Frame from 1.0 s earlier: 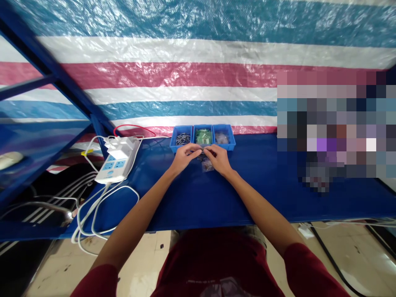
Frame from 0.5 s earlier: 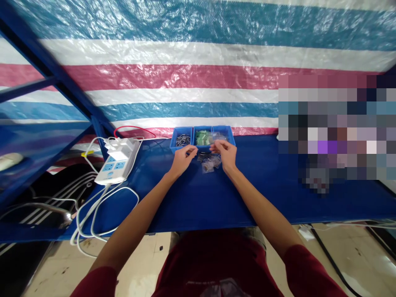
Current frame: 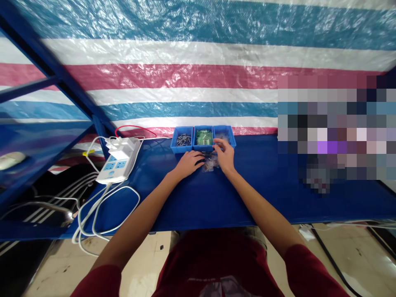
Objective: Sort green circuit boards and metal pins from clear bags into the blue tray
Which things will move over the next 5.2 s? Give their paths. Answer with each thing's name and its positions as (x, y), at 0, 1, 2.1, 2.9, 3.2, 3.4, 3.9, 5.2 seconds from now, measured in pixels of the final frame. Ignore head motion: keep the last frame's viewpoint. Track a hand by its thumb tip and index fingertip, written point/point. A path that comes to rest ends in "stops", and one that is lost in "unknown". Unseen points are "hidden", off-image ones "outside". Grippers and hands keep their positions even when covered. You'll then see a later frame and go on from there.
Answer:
left hand: (204, 163)/(205, 160) (201, 158)/(204, 156) (199, 149)/(198, 152) (199, 150)/(199, 151) (200, 150)/(199, 151) (199, 150)/(199, 153) (200, 152)/(200, 153) (202, 156)/(202, 152)
right hand: (215, 145)/(213, 141) (211, 148)/(206, 149) (205, 151)/(201, 152) (204, 151)/(201, 152) (205, 149)/(203, 153) (204, 150)/(202, 151) (204, 151)/(203, 156) (201, 153)/(202, 158)

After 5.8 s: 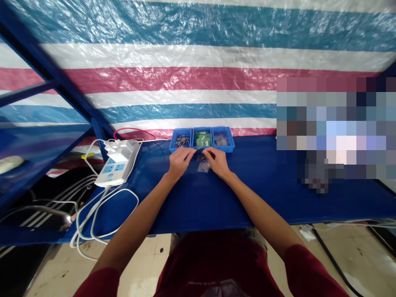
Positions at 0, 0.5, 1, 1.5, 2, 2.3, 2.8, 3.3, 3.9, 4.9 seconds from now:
metal pin with black plastic body: hidden hidden hidden (207, 154) (203, 153) (201, 154) (200, 153) (195, 150) (200, 154) (198, 154)
left hand: (193, 151)/(194, 152) (189, 147)/(188, 146) (196, 153)/(198, 153) (196, 153)/(198, 152) (199, 155)/(200, 155) (198, 154)/(198, 156) (199, 152)/(197, 154) (196, 149)/(195, 153) (199, 152)/(198, 154) (194, 147)/(190, 155)
right hand: (204, 151)/(202, 155) (202, 163)/(206, 159) (206, 160)/(207, 160) (207, 155)/(208, 155) (204, 151)/(203, 153) (203, 152)/(202, 154) (201, 152)/(203, 160) (204, 149)/(205, 160) (200, 154)/(199, 160) (199, 154)/(205, 165)

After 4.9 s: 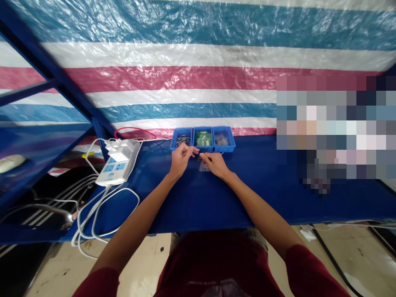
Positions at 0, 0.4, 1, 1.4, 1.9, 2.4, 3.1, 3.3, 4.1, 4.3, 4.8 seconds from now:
metal pin with black plastic body: (199, 153) (197, 150) (200, 152) (201, 153) (180, 142) hidden hidden hidden hidden hidden hidden
left hand: (195, 147)/(191, 155) (198, 150)/(198, 152) (197, 150)/(199, 151) (200, 154)/(199, 158) (181, 142)/(182, 144) (192, 149)/(194, 149) (201, 162)/(203, 160) (202, 161)/(203, 160) (199, 154)/(200, 156) (197, 150)/(197, 153) (199, 152)/(197, 154)
right hand: (200, 154)/(205, 165) (207, 148)/(208, 159) (203, 153)/(202, 156) (204, 151)/(203, 157) (205, 150)/(207, 161) (204, 161)/(206, 159) (209, 159)/(209, 157) (209, 159)/(209, 159) (205, 154)/(204, 151) (204, 152)/(203, 154) (203, 152)/(202, 157)

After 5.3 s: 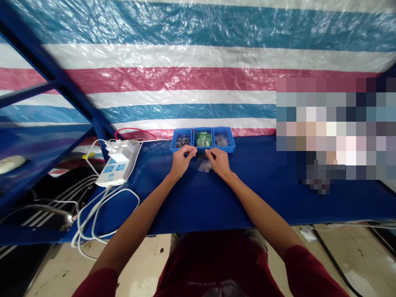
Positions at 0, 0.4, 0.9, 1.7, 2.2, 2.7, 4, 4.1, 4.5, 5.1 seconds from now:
small clear plastic bag: hidden hidden hidden hidden hidden hidden hidden hidden (204, 162) (201, 153)
left hand: (197, 150)/(196, 151) (197, 150)/(200, 150) (199, 152)/(197, 150) (200, 151)/(197, 153) (201, 153)/(199, 155) (195, 150)/(197, 151) (200, 161)/(202, 162) (200, 161)/(202, 162) (198, 160)/(200, 161) (200, 153)/(197, 152)

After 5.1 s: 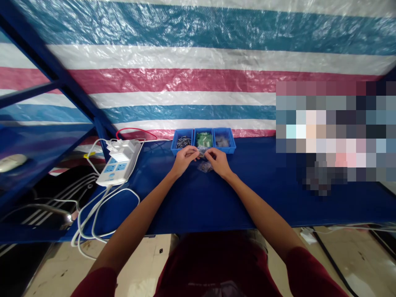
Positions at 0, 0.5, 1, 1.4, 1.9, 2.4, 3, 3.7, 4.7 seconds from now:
small clear plastic bag: (202, 153) (202, 156) (203, 156) (202, 156) (201, 156) (218, 146) hidden hidden hidden
small clear plastic bag: hidden hidden hidden hidden hidden hidden (205, 161) (202, 154) (200, 155)
left hand: (201, 154)/(198, 153) (200, 154)/(194, 146) (201, 155)/(200, 154) (197, 155)/(199, 156) (197, 153)/(197, 153) (208, 168)/(207, 161) (202, 161)/(205, 160) (204, 158)/(202, 159) (198, 150)/(196, 157)
right hand: (206, 153)/(205, 158) (206, 155)/(201, 152) (206, 153)/(204, 155) (206, 153)/(203, 152) (201, 156)/(203, 160) (217, 144)/(216, 142) (211, 152)/(206, 151) (205, 153)/(204, 157) (203, 159)/(199, 154)

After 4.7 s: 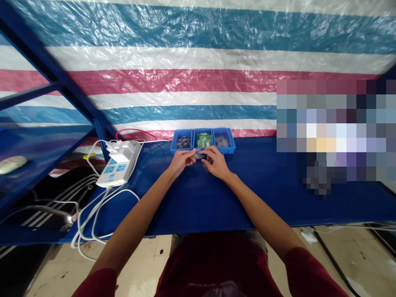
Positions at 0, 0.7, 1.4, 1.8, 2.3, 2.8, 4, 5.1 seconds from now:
small clear plastic bag: (199, 155) (202, 154) (200, 151) (200, 153) (211, 143) (221, 143) hidden hidden
left hand: (198, 150)/(196, 157) (201, 156)/(200, 157) (199, 152)/(198, 155) (199, 151)/(199, 154) (195, 149)/(195, 156) (202, 160)/(205, 157) (200, 160)/(200, 161) (199, 153)/(199, 157)
right hand: (203, 159)/(198, 154) (205, 154)/(204, 155) (209, 153)/(202, 147) (205, 153)/(202, 156) (212, 145)/(212, 146) (222, 146)/(221, 139) (211, 152)/(205, 153) (204, 154)/(202, 157)

